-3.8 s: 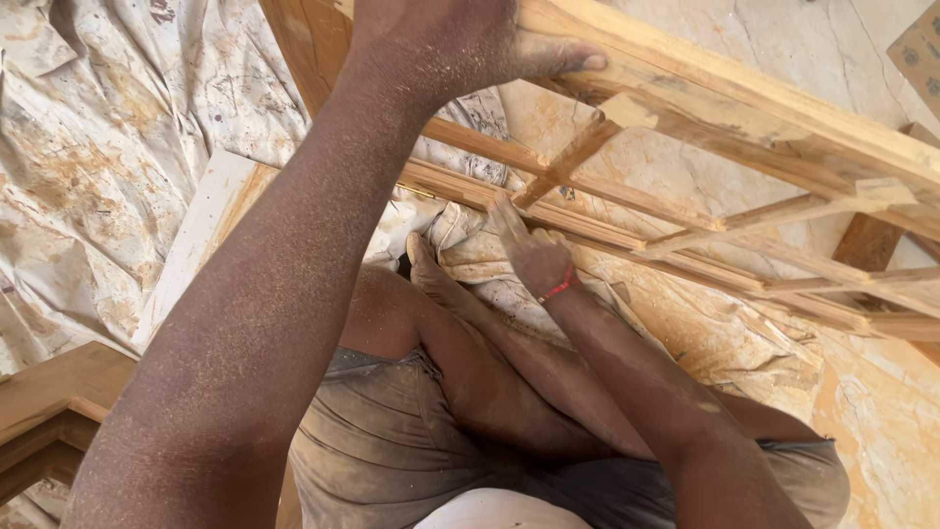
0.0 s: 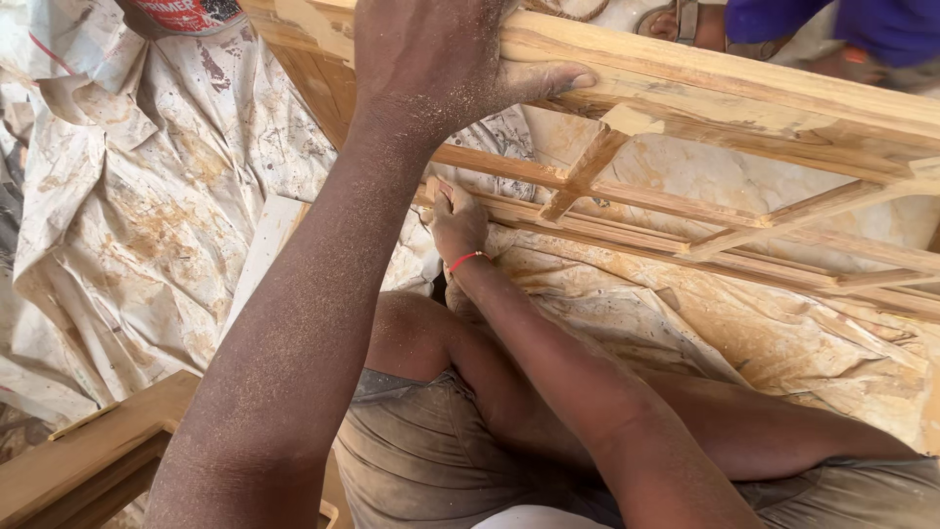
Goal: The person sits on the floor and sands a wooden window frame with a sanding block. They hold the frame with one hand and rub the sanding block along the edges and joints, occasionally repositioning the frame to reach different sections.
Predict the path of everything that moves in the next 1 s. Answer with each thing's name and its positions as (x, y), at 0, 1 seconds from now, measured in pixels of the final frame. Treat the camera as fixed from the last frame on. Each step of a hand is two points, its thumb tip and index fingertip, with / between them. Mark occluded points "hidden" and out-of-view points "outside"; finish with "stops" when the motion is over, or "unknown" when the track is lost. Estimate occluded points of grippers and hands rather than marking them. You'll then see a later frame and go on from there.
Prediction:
right hand: (436, 193)/(436, 180) (413, 186)/(408, 166)

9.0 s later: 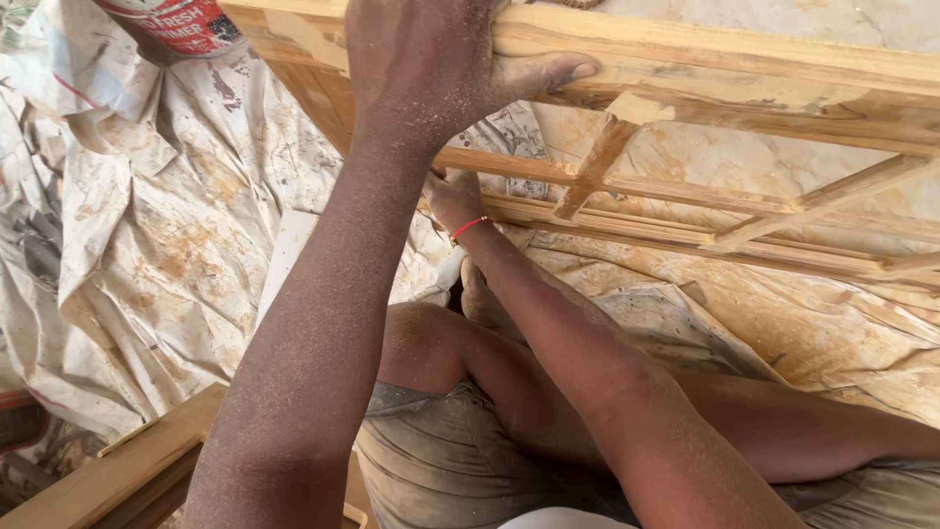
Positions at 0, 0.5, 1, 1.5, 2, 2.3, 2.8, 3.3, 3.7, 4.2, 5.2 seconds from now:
wooden lattice window frame: hidden (655, 167) (655, 166) (670, 168) (678, 173) (683, 173) (691, 172) (681, 172) (672, 179) (667, 184) (659, 183)
small sanding block: hidden (438, 181) (436, 197) (434, 174) (445, 175) (431, 178) (422, 171) (507, 185) (516, 209) (517, 186) (525, 186)
right hand: (418, 170)/(428, 174) (433, 170)/(444, 159) (425, 196)/(427, 196) (410, 165)/(421, 168) (432, 161)/(443, 173) (422, 178)/(428, 174) (410, 163)/(421, 157) (514, 180)/(507, 179) (521, 215)/(506, 205) (528, 193)/(522, 184) (524, 193)/(524, 181)

